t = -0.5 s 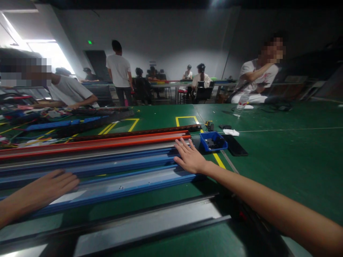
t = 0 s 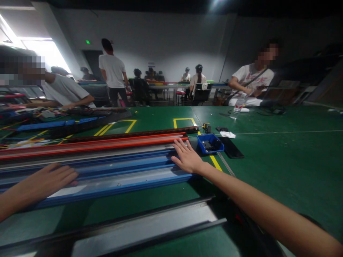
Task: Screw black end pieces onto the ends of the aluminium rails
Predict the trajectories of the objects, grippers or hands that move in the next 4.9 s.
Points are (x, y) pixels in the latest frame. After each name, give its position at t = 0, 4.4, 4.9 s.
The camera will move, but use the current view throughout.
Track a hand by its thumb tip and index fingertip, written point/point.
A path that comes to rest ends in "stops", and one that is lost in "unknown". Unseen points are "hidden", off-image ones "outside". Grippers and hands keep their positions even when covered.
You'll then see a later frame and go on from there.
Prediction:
blue-edged aluminium rail: (102, 186) (85, 188) (85, 188)
right hand: (172, 158)/(172, 144) (219, 142)/(220, 139) (207, 150)/(205, 146)

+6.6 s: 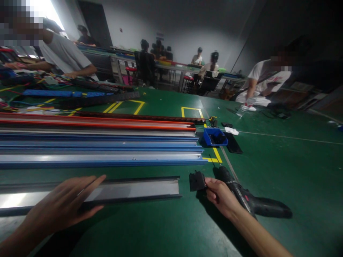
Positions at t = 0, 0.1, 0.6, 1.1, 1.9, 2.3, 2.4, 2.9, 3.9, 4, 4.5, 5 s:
black-edged aluminium rail: (91, 193) (91, 193) (88, 193) (87, 191) (90, 189) (90, 192) (90, 194) (96, 197) (89, 195) (90, 194) (92, 192) (78, 192)
black plastic end piece: (197, 181) (198, 179) (193, 177) (184, 187) (181, 188) (178, 187) (178, 188) (176, 194) (170, 187) (170, 186) hidden hidden
left hand: (95, 200)/(103, 183) (94, 200)/(103, 182) (176, 205)/(177, 174) (182, 203)/(177, 179) (184, 206)/(177, 179) (183, 198)/(178, 181) (183, 199)/(182, 176) (181, 199)/(179, 189) (169, 195)/(168, 185) (168, 195)/(168, 184) (179, 186)/(177, 170) (197, 174)/(197, 176)
right hand: (204, 180)/(207, 185) (205, 178)/(208, 183) (196, 177)/(198, 176) (194, 193)/(190, 193) (186, 204)/(183, 198) (183, 202)/(176, 187) (183, 205)/(176, 188) (184, 210)/(176, 191) (181, 210)/(172, 195) (181, 210)/(172, 195) (209, 186)/(206, 183) (211, 192)/(211, 188)

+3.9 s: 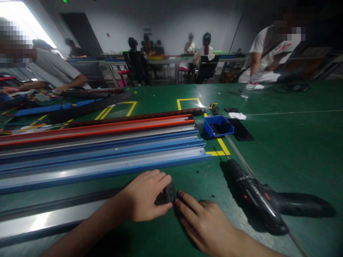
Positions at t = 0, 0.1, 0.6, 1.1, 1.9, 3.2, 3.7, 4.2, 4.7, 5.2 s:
black-edged aluminium rail: (87, 211) (87, 210) (85, 210) (63, 215) stops
black cordless drill: (260, 200) (260, 200) (260, 200) (260, 200) (260, 200) (257, 198) (258, 206) (244, 203) (221, 181) (224, 182)
small black screw: hidden hidden (200, 174) hidden hidden hidden hidden hidden (145, 165) (149, 167)
left hand: (169, 203)/(167, 191) (168, 203)/(167, 191) (178, 193)/(176, 172) (202, 173)/(201, 175) (171, 173)/(177, 169) (164, 168)/(163, 167) (162, 167)/(161, 166) (148, 160)/(150, 164) (148, 159)/(149, 162) (152, 160)/(154, 162)
right hand: (185, 221)/(174, 202) (185, 220)/(174, 202) (215, 189)/(212, 184) (220, 194)/(219, 189) (210, 181)/(203, 181) (268, 204)/(252, 187) (283, 208)/(260, 189) (224, 226)/(203, 206) (227, 200)/(209, 197) (231, 202)/(213, 198)

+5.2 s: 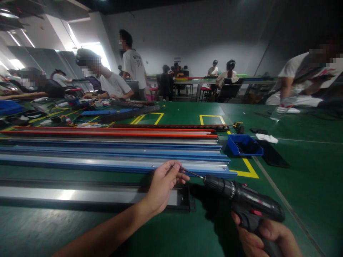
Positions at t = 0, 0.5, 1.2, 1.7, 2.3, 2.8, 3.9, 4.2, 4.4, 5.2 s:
black-edged aluminium rail: (98, 196) (98, 196) (98, 196) (108, 198) (100, 195) stops
black plastic end piece: (188, 198) (188, 198) (188, 198) (186, 205) (178, 201) (180, 199) stops
black cordless drill: (253, 204) (253, 206) (272, 196) (268, 195) (270, 190) hidden (257, 208) (257, 210) (257, 212) (258, 214)
small black screw: (181, 168) (181, 170) (195, 154) (191, 161) (190, 170) hidden (183, 206) stops
left hand: (181, 164)/(181, 167) (182, 168)/(181, 167) (192, 211)/(199, 183) (185, 216)/(185, 207) (173, 218)/(182, 200) (181, 195)/(186, 195) (184, 188)/(184, 194) (184, 187)/(184, 193) (183, 187)/(183, 193) (183, 188)/(179, 194)
right hand: (262, 231)/(239, 221) (259, 227)/(238, 224) (277, 212)/(254, 212) (273, 209)/(252, 213) (274, 205)/(260, 210) unknown

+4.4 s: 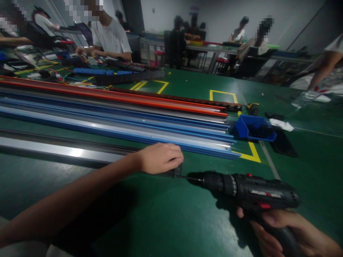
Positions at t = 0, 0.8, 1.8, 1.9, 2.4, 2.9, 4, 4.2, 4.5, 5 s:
black-edged aluminium rail: (91, 154) (93, 155) (88, 154) (90, 154) (92, 155) (89, 155) (85, 155) stops
right hand: (264, 217)/(243, 215) (258, 211)/(235, 218) (256, 211)/(251, 225) (255, 209)/(250, 223) (255, 204)/(250, 221) (255, 205)/(250, 220) (254, 208)/(246, 221) (256, 210)/(244, 220) (257, 211)/(245, 221) (255, 209)/(244, 221)

